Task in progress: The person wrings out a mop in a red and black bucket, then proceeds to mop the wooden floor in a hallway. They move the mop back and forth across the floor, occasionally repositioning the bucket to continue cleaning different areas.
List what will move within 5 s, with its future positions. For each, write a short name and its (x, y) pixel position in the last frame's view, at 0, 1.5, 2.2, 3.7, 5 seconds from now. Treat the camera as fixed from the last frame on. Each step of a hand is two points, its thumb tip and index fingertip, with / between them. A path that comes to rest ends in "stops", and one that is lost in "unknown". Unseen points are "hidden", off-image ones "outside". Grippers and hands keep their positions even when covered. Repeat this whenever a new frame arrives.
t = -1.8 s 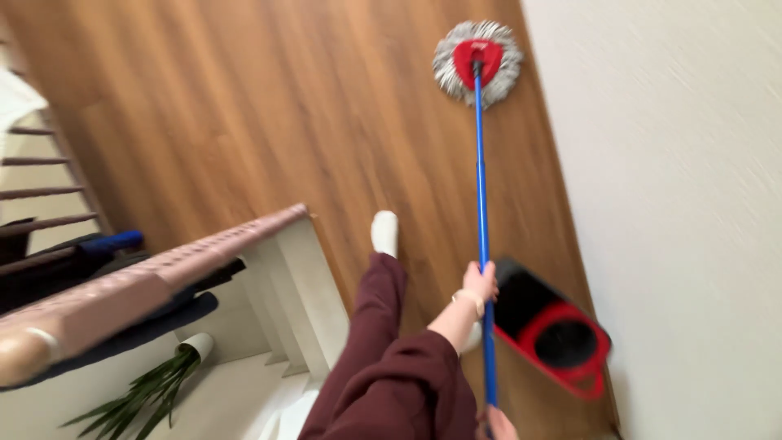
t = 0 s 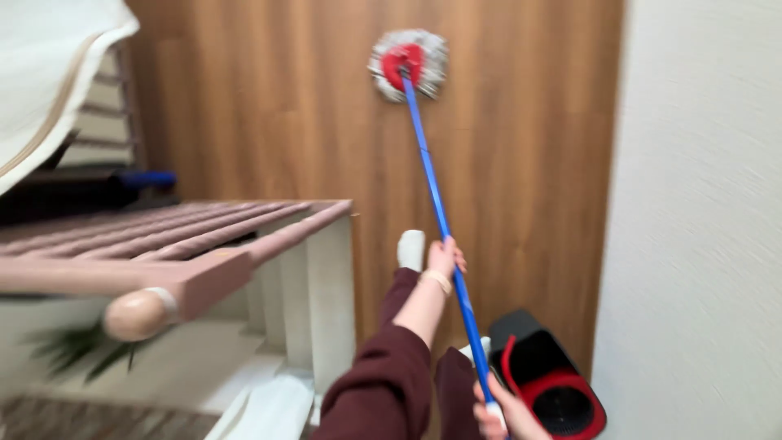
blue-handled mop with red and white head: (431, 183) (573, 237) (278, 157) (528, 273) (508, 276)
left hand: (450, 237)/(453, 244) (605, 405)/(579, 352) (378, 213)/(350, 208) outside/(532, 385) outside/(537, 392)
right hand: (487, 371)/(477, 395) (606, 432)/(591, 427) (396, 232)/(414, 258) outside outside

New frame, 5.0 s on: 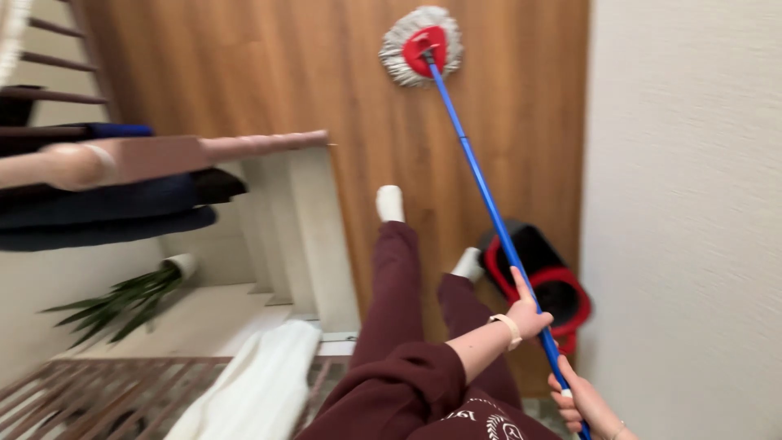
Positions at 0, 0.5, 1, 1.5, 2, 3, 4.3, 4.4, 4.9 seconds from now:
blue-handled mop with red and white head: (474, 165) (511, 159) (303, 115) (239, 119) (457, 176) (371, 256) (382, 258) (392, 271) (416, 336)
red and black mop bucket: (538, 281) (538, 281) (538, 281) (538, 281) (538, 281) (538, 281) (527, 269) (526, 274) (527, 328)
left hand: (545, 318)/(508, 270) (602, 261)/(565, 236) (383, 121)/(356, 137) (319, 150)/(293, 151) (486, 265)/(466, 231) (412, 332)/(391, 301) (398, 438)/(414, 432) outside outside
right hand: (557, 353)/(561, 388) (667, 365)/(688, 410) (446, 129)/(486, 134) (364, 172)/(392, 192) (516, 365)/(516, 392) (445, 414)/outside (502, 300)/(509, 291) (513, 294)/(520, 295) (523, 345)/(521, 347)

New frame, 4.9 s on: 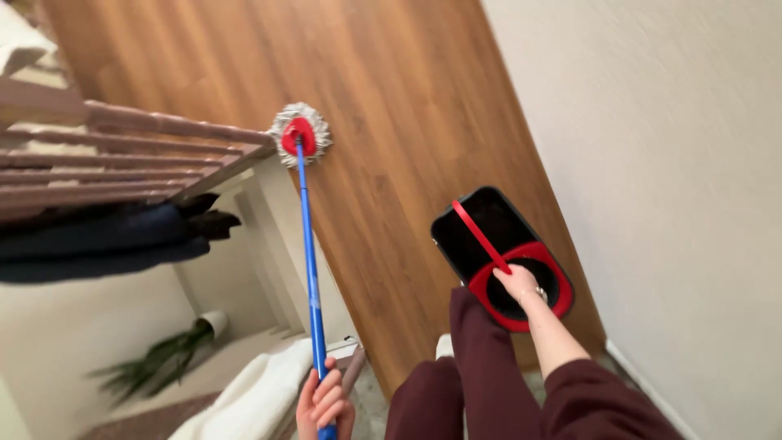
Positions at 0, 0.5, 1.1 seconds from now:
blue-handled mop with red and white head: (307, 226) (331, 300) (361, 329)
red and black mop bucket: (502, 257) (530, 365) outside
left hand: (314, 372)/(328, 364) (318, 416)/(320, 420) (330, 409)/(331, 414)
right hand: (494, 269)/(498, 276) (517, 373)/(517, 375) outside

